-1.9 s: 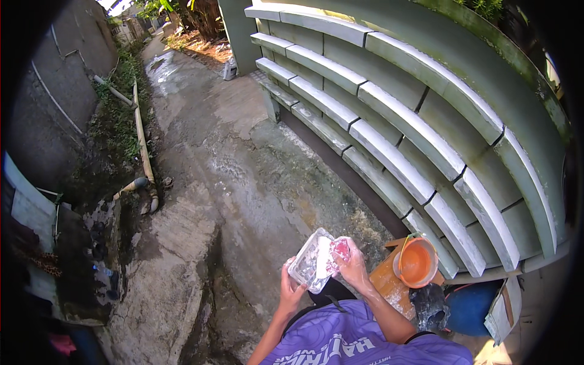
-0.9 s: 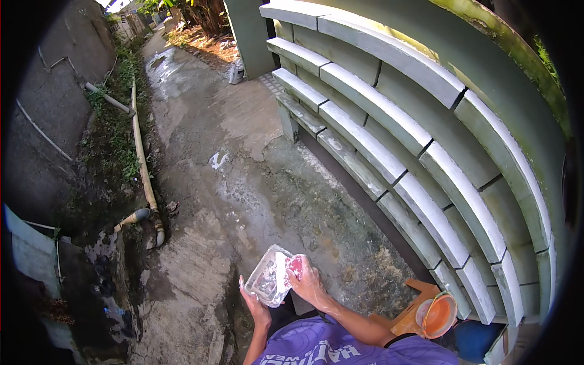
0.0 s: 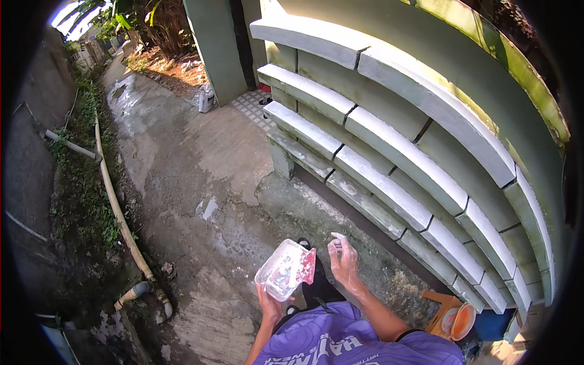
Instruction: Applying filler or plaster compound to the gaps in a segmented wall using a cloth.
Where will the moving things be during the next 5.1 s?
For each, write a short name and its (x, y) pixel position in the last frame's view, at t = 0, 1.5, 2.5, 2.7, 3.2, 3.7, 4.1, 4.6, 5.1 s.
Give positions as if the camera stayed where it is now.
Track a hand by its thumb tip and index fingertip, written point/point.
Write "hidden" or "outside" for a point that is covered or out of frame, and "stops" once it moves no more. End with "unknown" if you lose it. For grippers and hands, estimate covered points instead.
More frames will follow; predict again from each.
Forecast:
clear plastic container: (282, 270) (224, 135) (214, 154) (213, 157) (208, 159) (218, 150) (228, 145) (235, 134) (231, 136)
red plastic putty scraper: (304, 266) (236, 139) (228, 153) (228, 156) (222, 155) (232, 147) (243, 142) (248, 131) (245, 134)
left hand: (261, 284)/(260, 271) (205, 134)/(215, 136) (196, 156)/(203, 159) (196, 161)/(203, 163) (191, 164)/(197, 167) (202, 153)/(205, 156) (214, 150)/(212, 152) (224, 140)/(221, 140) (219, 139)/(218, 139)
right hand: (329, 246)/(334, 235) (321, 166)/(337, 158) (277, 125)/(291, 123) (236, 130)/(237, 133) (276, 152)/(283, 138) (230, 135)/(231, 141) (261, 152)/(259, 143) (301, 148)/(317, 141) (259, 128)/(266, 125)

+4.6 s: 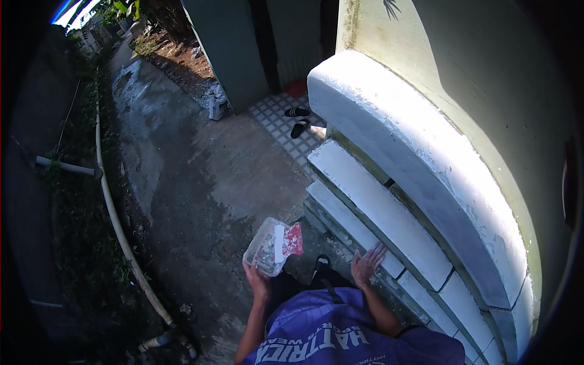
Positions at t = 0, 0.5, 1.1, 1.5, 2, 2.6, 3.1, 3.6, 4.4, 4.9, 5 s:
clear plastic container: (268, 246) (262, 242) (262, 220) (281, 226) (307, 233) (317, 233) (306, 228) (254, 214) (240, 200) (245, 204) (250, 204)
red plastic putty scraper: (288, 241) (283, 241) (277, 227) (294, 236) (322, 242) (331, 238) (322, 240) (330, 221) (326, 194) (323, 211) (329, 194)
left hand: (254, 263)/(249, 252) (245, 253)/(243, 242) (241, 224)/(244, 210) (260, 227)/(267, 212) (288, 228)/(296, 215) (299, 230)/(305, 215) (288, 225)/(291, 214) (232, 213)/(238, 209) (218, 198)/(224, 195) (224, 202)/(230, 198) (227, 202)/(234, 198)
right hand: (356, 251)/(377, 244) (300, 215)/(309, 205) (285, 222)/(290, 218) (302, 234)/(307, 229) (330, 238)/(331, 234) (335, 234)/(333, 230) (330, 233)/(329, 229) (336, 226)/(338, 221) (315, 199)/(320, 191) (314, 216)/(317, 209) (320, 201)/(323, 193)

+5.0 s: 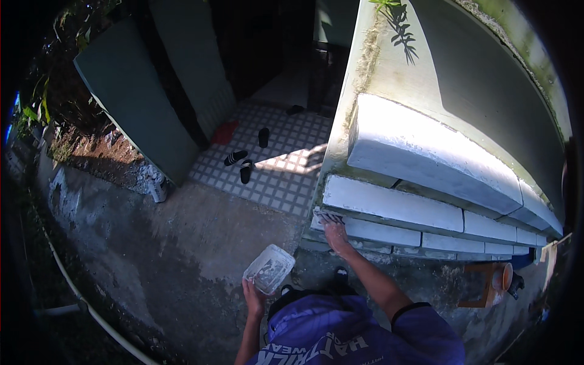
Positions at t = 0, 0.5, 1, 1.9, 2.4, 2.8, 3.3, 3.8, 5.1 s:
clear plastic container: (269, 269) (273, 273) (274, 283) (266, 293) (266, 285) (269, 285) (283, 291) (281, 285) (260, 284)
red plastic putty scraper: (327, 218) (326, 220) (327, 217) (325, 218) (323, 217) (320, 231) (320, 234) (316, 241) (325, 229)
left hand: (249, 280)/(249, 272) (252, 284)/(252, 275) (252, 294)/(252, 285) (245, 305)/(248, 296) (246, 301)/(249, 291) (250, 306)/(251, 293) (270, 313)/(267, 303) (267, 307)/(264, 296) (242, 300)/(244, 291)
right hand: (323, 229)/(320, 220) (319, 226)/(315, 217) (320, 225)/(318, 215) (315, 227)/(315, 216) (315, 224)/(313, 215) (314, 242)/(309, 231) (320, 241)/(314, 232) (318, 235)/(317, 232) (325, 239)/(322, 226)

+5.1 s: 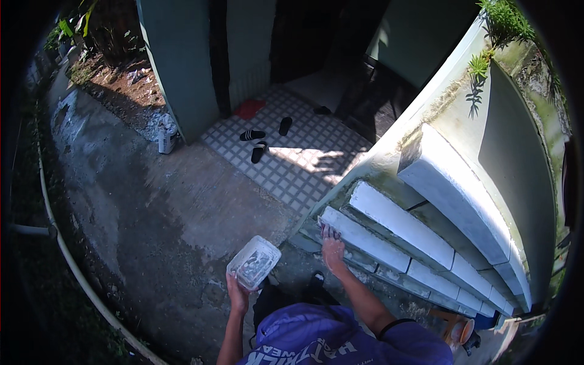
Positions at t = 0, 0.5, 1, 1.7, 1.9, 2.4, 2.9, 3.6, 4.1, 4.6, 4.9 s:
clear plastic container: (254, 263) (267, 253) (297, 237) (340, 252) (341, 251) (339, 249) (344, 252) (346, 253) (339, 256) (274, 255) (274, 257)
red plastic putty scraper: (328, 230) (335, 231) (342, 243) (364, 257) (363, 255) (363, 253) (378, 252) (369, 255) (359, 262) (353, 248) (345, 231)
left hand: (231, 274)/(234, 265) (243, 263)/(244, 253) (272, 246)/(268, 229) (323, 271)/(312, 251) (322, 272)/(314, 250) (322, 271)/(311, 249) (323, 264)/(319, 244) (330, 263)/(326, 243) (320, 261)/(315, 245) (252, 265)/(249, 254) (253, 269)/(248, 257)
right hand: (325, 239)/(327, 225) (330, 238)/(330, 226) (348, 244)/(348, 236) (372, 252)/(375, 245) (370, 252)/(372, 245) (367, 252)/(373, 241) (385, 248)/(387, 233) (372, 250)/(368, 236) (365, 256)/(365, 242) (357, 250)/(360, 242) (336, 235)/(336, 224)

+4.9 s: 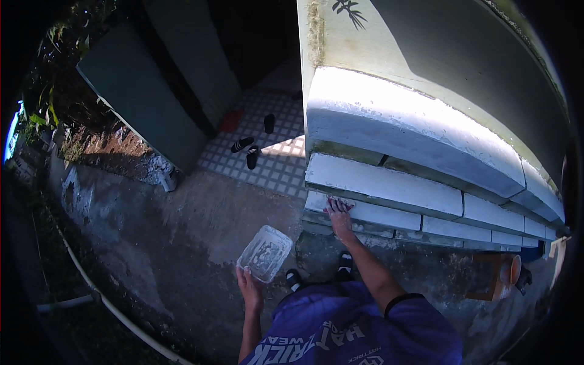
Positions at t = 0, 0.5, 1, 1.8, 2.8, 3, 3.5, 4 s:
red plastic putty scraper: (339, 206) (346, 207) (331, 215) (334, 205) (329, 205) (313, 218) (305, 211) (315, 211)
right hand: (331, 213)/(327, 202) (339, 214)/(334, 202) (332, 218)/(324, 210) (327, 214)/(323, 202) (321, 213)/(317, 201) (311, 226)/(305, 214) (302, 219)/(294, 207) (311, 221)/(303, 210)

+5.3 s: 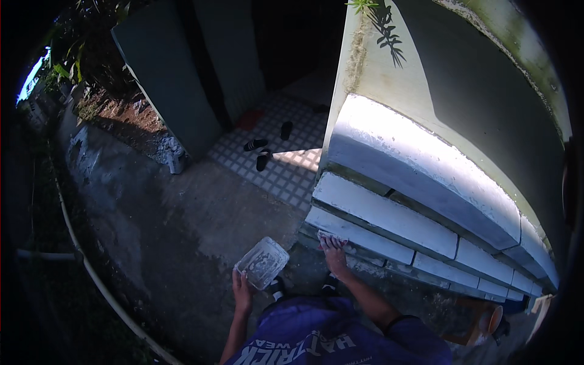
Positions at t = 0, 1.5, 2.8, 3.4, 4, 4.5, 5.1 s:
red plastic putty scraper: (333, 240) (314, 228) (339, 230) (342, 239) (334, 243) (326, 236) (321, 214)
right hand: (328, 248)/(324, 237) (305, 240)/(303, 226) (329, 237)/(330, 224) (329, 245)/(333, 232) (322, 251)/(323, 240) (322, 248)/(316, 233) (312, 217)/(313, 209)

